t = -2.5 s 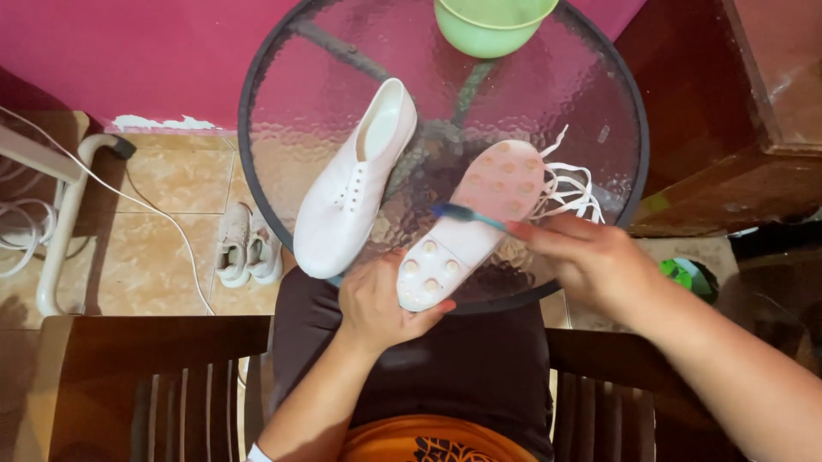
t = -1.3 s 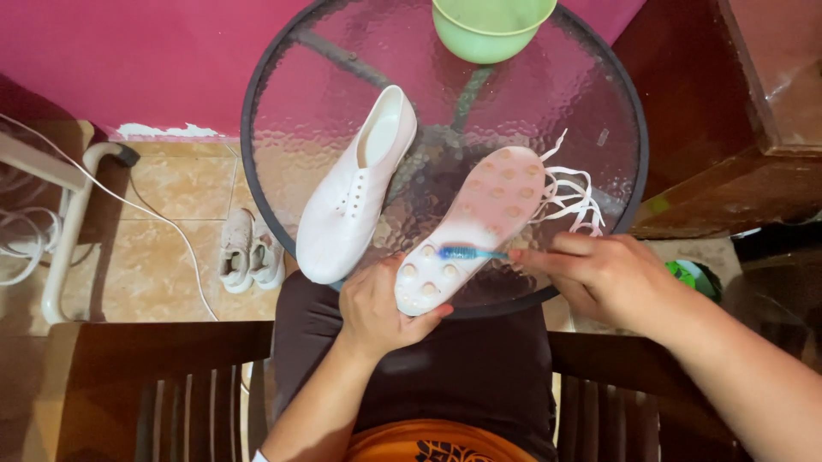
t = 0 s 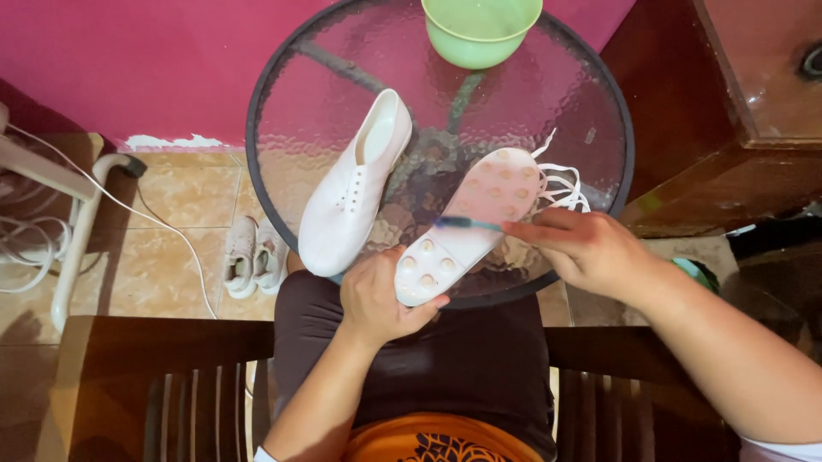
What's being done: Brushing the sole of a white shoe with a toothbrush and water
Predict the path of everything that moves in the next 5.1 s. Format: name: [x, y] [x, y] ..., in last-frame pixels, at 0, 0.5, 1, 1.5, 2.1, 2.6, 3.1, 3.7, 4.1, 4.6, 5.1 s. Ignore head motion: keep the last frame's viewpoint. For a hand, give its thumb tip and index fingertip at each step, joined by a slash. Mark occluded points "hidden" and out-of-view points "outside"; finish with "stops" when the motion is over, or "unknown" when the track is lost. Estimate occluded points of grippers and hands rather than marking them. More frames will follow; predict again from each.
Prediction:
blue toothbrush: [491, 227] [472, 234] [452, 244] [464, 251] [492, 240] [475, 238] [463, 244] [492, 235] [482, 250] [501, 239] [489, 227]
right hand: [538, 237]/[507, 233] [521, 247]/[485, 238] [507, 260]/[472, 251] [520, 263]/[486, 256] [548, 248]/[513, 246] [521, 250]/[487, 242] [523, 253]/[487, 250] [538, 237]/[506, 237] [538, 262]/[504, 252] [546, 250]/[516, 248] [540, 245]/[505, 239]

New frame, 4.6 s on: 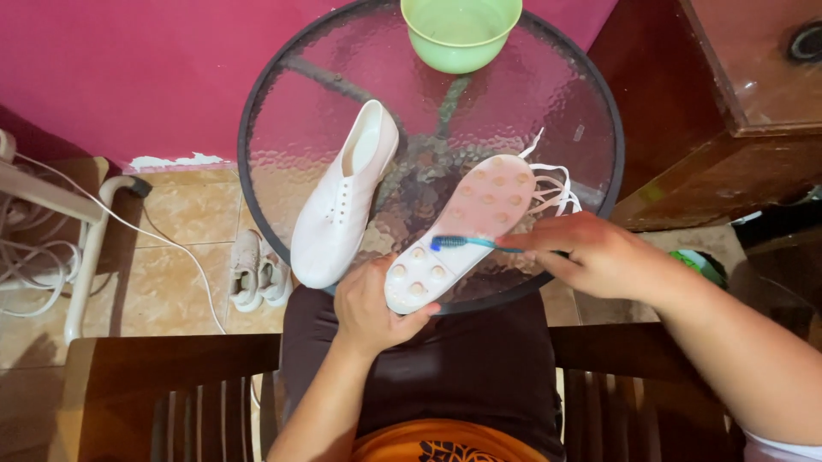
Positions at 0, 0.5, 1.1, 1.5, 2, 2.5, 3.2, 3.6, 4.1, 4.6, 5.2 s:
blue toothbrush: [487, 243] [474, 231] [451, 253] [447, 247] [465, 261] [476, 240] [457, 252] [451, 251] [462, 253] [467, 259] [460, 243]
right hand: [532, 251]/[502, 251] [526, 247]/[491, 243] [503, 264]/[465, 258] [497, 265]/[461, 250] [523, 270]/[486, 264] [529, 252]/[495, 248] [506, 265]/[473, 257] [508, 257]/[465, 253] [520, 259]/[477, 254] [523, 262]/[481, 261] [518, 252]/[487, 251]

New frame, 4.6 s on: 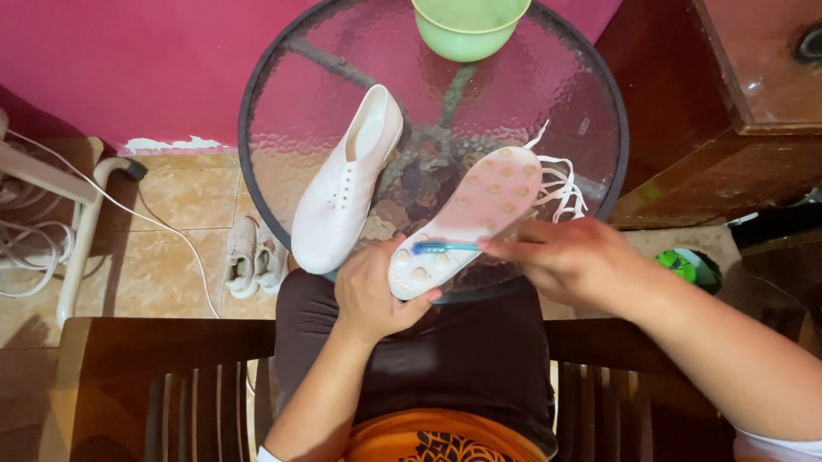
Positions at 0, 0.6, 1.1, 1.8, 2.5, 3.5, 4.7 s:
blue toothbrush: [470, 248] [464, 232] [456, 235] [489, 227] [479, 235] outside outside
right hand: [526, 253]/[484, 250] [521, 243]/[490, 241] [515, 244]/[480, 239] [540, 233]/[508, 230] [535, 246]/[496, 243] outside/[594, 1] outside/[559, 0]

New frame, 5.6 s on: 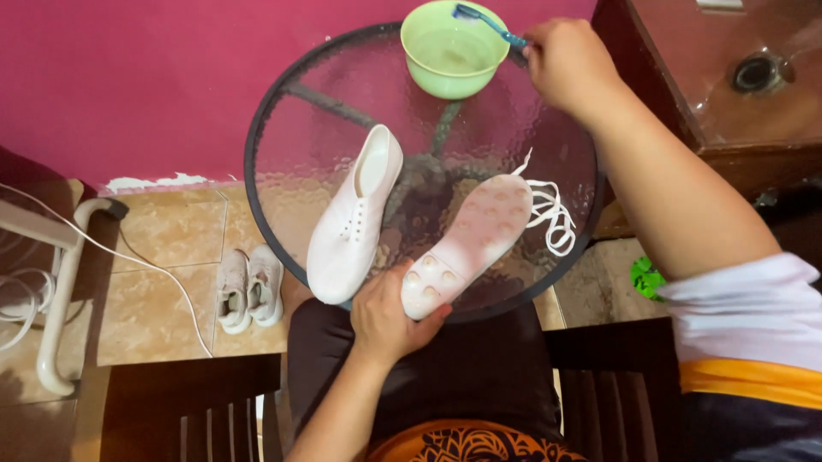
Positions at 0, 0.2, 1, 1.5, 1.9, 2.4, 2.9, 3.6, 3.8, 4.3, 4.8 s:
blue toothbrush: [501, 31] [506, 137] [479, 276] [502, 261] [485, 271] [504, 254] [481, 259] [486, 274] [504, 246] [495, 275] [499, 252]
right hand: [533, 48]/[532, 59] [546, 171]/[533, 167] [515, 280]/[507, 275] [538, 267]/[528, 260] [519, 278]/[506, 267] [546, 259]/[539, 258] [521, 271]/[506, 258] [521, 278]/[507, 269] [549, 260]/[536, 250] [533, 273]/[521, 273] [553, 260]/[526, 255]

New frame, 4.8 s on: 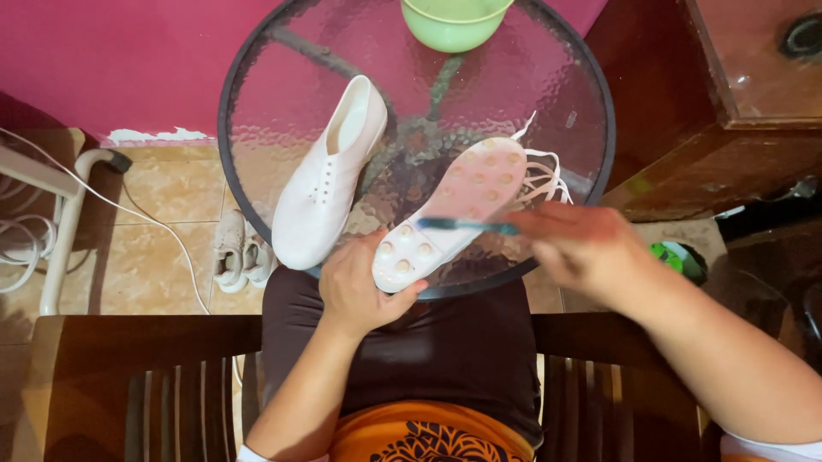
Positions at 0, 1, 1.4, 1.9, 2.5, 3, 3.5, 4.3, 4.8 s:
blue toothbrush: [475, 225] [482, 225] [477, 222] [456, 248] [483, 218] [461, 240] [474, 237] [480, 229] [459, 237]
right hand: [533, 238]/[505, 230] [517, 235]/[507, 224] [518, 238]/[503, 223] [490, 256]/[478, 242] [529, 236]/[510, 225] [502, 252]/[494, 239] [509, 249]/[504, 239] [526, 238]/[515, 229] [497, 253]/[482, 232]

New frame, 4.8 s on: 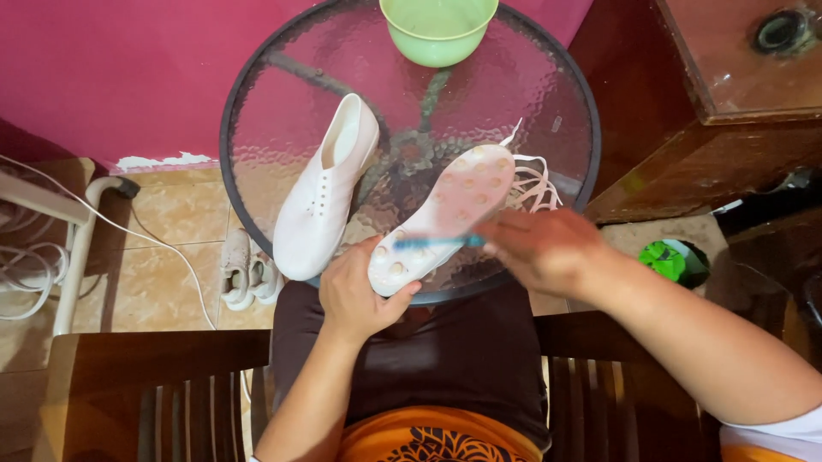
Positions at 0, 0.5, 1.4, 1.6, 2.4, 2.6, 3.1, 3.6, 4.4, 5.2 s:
blue toothbrush: [450, 241] [466, 219] [459, 225] [465, 224] [466, 224] [452, 246] [450, 249] [453, 238] [480, 208] [475, 209]
right hand: [487, 254]/[472, 235] [512, 226]/[502, 215] [509, 242]/[495, 226] [507, 233]/[501, 221] [508, 235]/[509, 225] [493, 250]/[487, 235] [493, 255]/[493, 243] [497, 250]/[481, 234] [519, 223]/[513, 212] [520, 220]/[493, 202]

